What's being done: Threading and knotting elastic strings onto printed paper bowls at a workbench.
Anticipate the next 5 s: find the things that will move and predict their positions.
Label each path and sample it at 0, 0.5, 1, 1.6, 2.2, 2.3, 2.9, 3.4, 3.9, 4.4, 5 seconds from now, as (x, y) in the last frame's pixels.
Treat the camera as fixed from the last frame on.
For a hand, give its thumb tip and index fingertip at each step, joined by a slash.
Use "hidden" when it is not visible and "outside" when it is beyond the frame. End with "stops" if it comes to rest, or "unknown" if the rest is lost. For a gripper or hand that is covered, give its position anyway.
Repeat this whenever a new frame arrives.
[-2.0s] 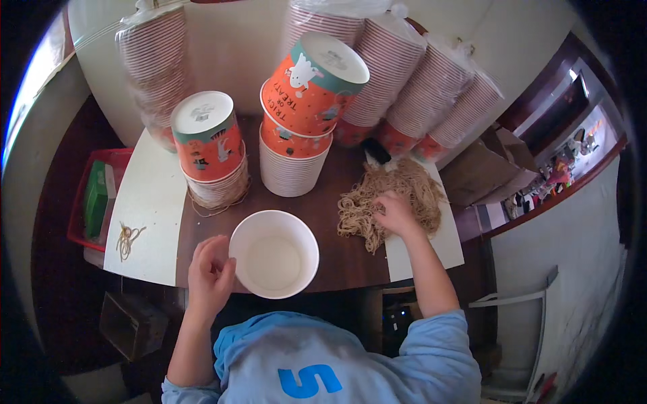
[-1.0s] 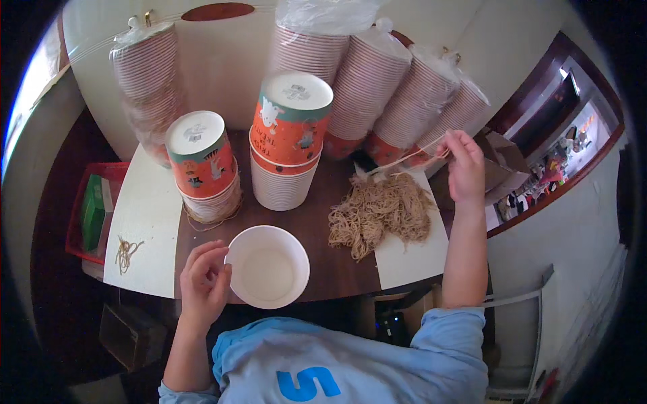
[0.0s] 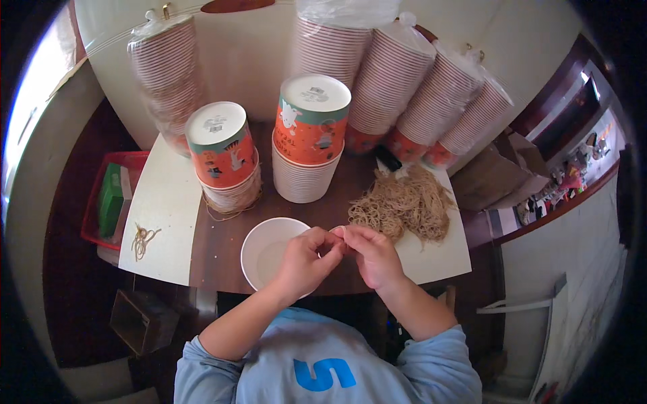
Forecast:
single tan string: (339, 237) (340, 240) (264, 281) (301, 291) (284, 297) (286, 299) (280, 293) (296, 279) (308, 270) (309, 269) (294, 284)
left hand: (341, 248)/(336, 247) (310, 243)/(312, 241) (256, 279)/(259, 280) (273, 310)/(285, 305) (277, 307)/(273, 271) (274, 304)/(273, 269) (261, 289)/(278, 296) (275, 301)/(284, 309) (280, 314)/(282, 307) (274, 323)/(278, 313) (256, 299)/(257, 290)
right hand: (347, 232)/(336, 230) (365, 224)/(364, 219) (400, 220)/(408, 201) (329, 283)/(323, 281) (283, 329)/(265, 268) (284, 318)/(268, 270) (292, 295)/(286, 289) (293, 302)/(285, 295) (296, 308)/(290, 304) (292, 313)/(288, 308) (294, 293)/(294, 289)

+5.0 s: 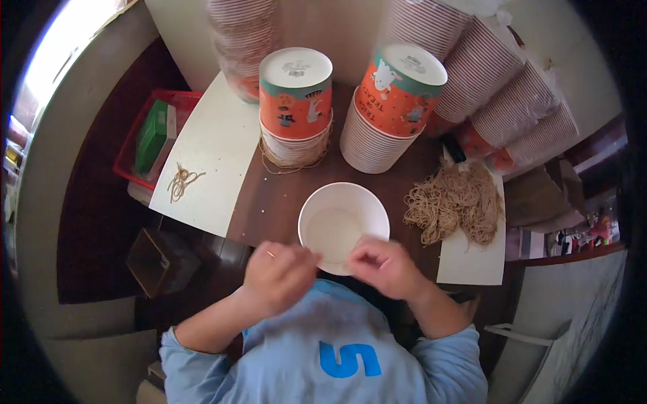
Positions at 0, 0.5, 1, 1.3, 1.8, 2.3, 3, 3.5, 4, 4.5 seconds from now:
paper bowl with white interior: (344, 228) (334, 228) (330, 247) (331, 266) (330, 267) (347, 252) (350, 242) stops
single tan string: (352, 259) (373, 242) (369, 260) (365, 260) (359, 252) (357, 232) (357, 230) (373, 212) (377, 215) (378, 217)
left hand: (307, 267)/(313, 258) (300, 205)/(310, 191) (307, 211)/(317, 199) (318, 224)/(325, 218) (316, 223)/(316, 218) (318, 227)/(314, 220) (310, 222)/(310, 218) (307, 208)/(312, 206) (306, 217)/(311, 211) (307, 216)/(313, 213)
right hand: (349, 268)/(350, 264) (373, 219)/(373, 217) (373, 233)/(375, 231) (365, 241)/(365, 236) (358, 236)/(359, 232) (362, 219)/(363, 214) (349, 225)/(351, 221) (326, 218)/(329, 218) stops

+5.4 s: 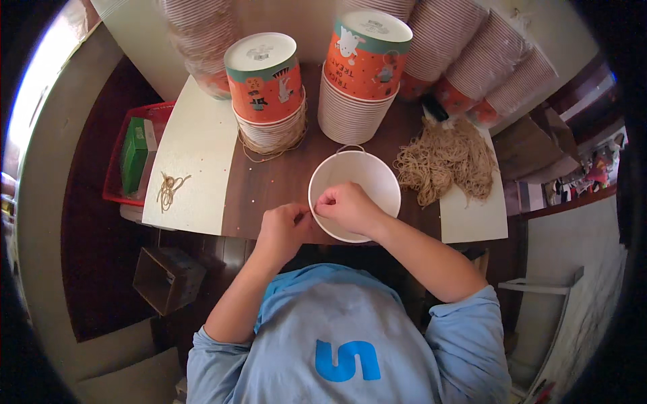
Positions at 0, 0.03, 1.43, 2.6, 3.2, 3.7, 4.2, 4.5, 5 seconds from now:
paper bowl with white interior: (355, 197) (353, 195) (356, 182) (329, 168) (295, 167) stops
single tan string: (335, 167) (334, 166) (324, 224) (319, 216) (308, 214) stops
left hand: (310, 215)/(311, 210) (309, 215)/(310, 211) (316, 240)/(317, 239) (316, 226)/(313, 218) (309, 215)/(311, 220) (307, 220)/(310, 224) (309, 226)/(305, 220) (302, 226)/(300, 222) (303, 224)/(301, 221)
right hand: (319, 207)/(320, 207) (319, 208)/(320, 208) (323, 256)/(322, 253) (328, 225)/(328, 219) (315, 219)/(306, 212) stops

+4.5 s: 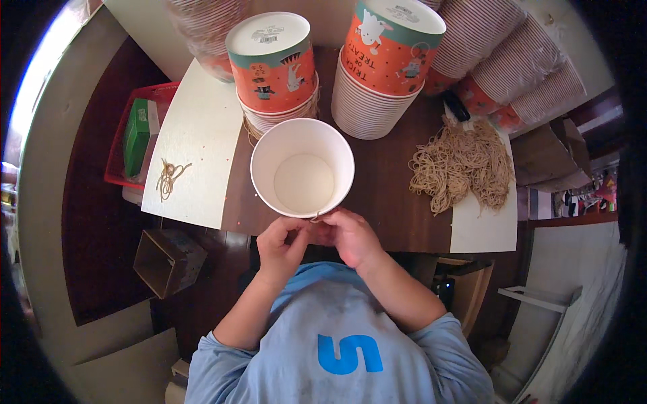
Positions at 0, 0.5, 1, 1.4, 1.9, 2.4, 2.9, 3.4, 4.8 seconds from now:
paper bowl with white interior: (302, 168) (301, 165) (302, 160) (301, 164) (301, 167) (297, 191) (315, 194) (349, 192) (351, 190)
single tan string: (314, 219) (312, 218) (313, 214) (312, 216) (318, 222) (303, 248) (343, 258) (337, 237) (347, 248)
left hand: (306, 227)/(303, 223) (306, 226)/(305, 222) (314, 225)/(310, 212) (310, 222)/(311, 222) (309, 237)/(309, 238) (313, 264)/(311, 262) (323, 288)/(324, 284) (280, 259)/(286, 262) (316, 247)/(333, 237)
right hand: (324, 214)/(316, 211) (320, 217)/(315, 215) (323, 216)/(323, 215) (326, 213)/(330, 213) (334, 232)/(335, 222) (317, 259)/(311, 250) (355, 237)/(352, 233) (386, 228)/(380, 184) (347, 253)/(344, 246)

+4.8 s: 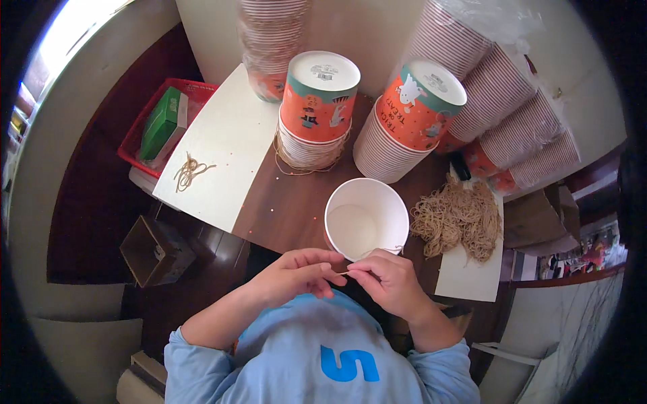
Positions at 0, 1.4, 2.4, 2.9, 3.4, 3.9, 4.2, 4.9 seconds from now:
paper bowl with white interior: (367, 220) (367, 220) (372, 246) (366, 250) (354, 248) (370, 236) stops
single tan string: (354, 269) (375, 252) (394, 257) (389, 262) (375, 262) (370, 218) (406, 247) (405, 248)
left hand: (328, 263)/(342, 259) (332, 227)/(336, 211) (332, 212)/(347, 202) (334, 215)/(338, 209) (333, 214)/(325, 211) (328, 225)/(328, 218) (316, 226)/(323, 221) (317, 225)/(320, 221)
right hand: (354, 273)/(353, 266) (379, 225)/(381, 220) (410, 222)/(413, 222) (404, 228)/(408, 228) (387, 231)/(393, 230) (369, 220)/(371, 216) (344, 228)/(345, 226) (340, 223)/(340, 225)

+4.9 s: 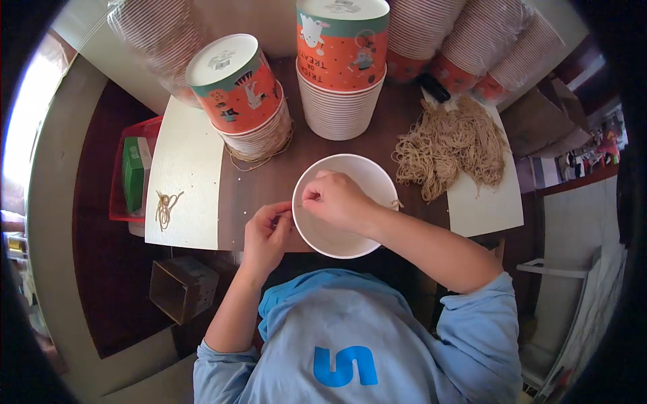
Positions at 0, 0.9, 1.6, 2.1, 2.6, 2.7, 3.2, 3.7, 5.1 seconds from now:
paper bowl with white interior: (345, 206) (333, 181) (330, 184) (330, 184) (321, 180) (304, 177) (274, 185) stops
single tan string: (392, 204) (320, 205) (302, 215) (297, 216) (301, 229) (301, 229) (289, 234) stops
left hand: (287, 213)/(291, 207) (299, 234)/(305, 236) (304, 230)/(308, 225) (296, 233)/(296, 228) (294, 239)/(291, 237) (296, 238)/(294, 236) (294, 242)/(290, 240) (299, 247)/(292, 241) (289, 245)/(289, 244)
right hand: (308, 202)/(311, 204) (341, 209)/(333, 197) (301, 208)/(301, 198) (313, 231)/(310, 223) (314, 246)/(318, 244) (313, 239)/(315, 234) (301, 233)/(293, 233) (303, 231)/(297, 234) (304, 234)/(302, 229)

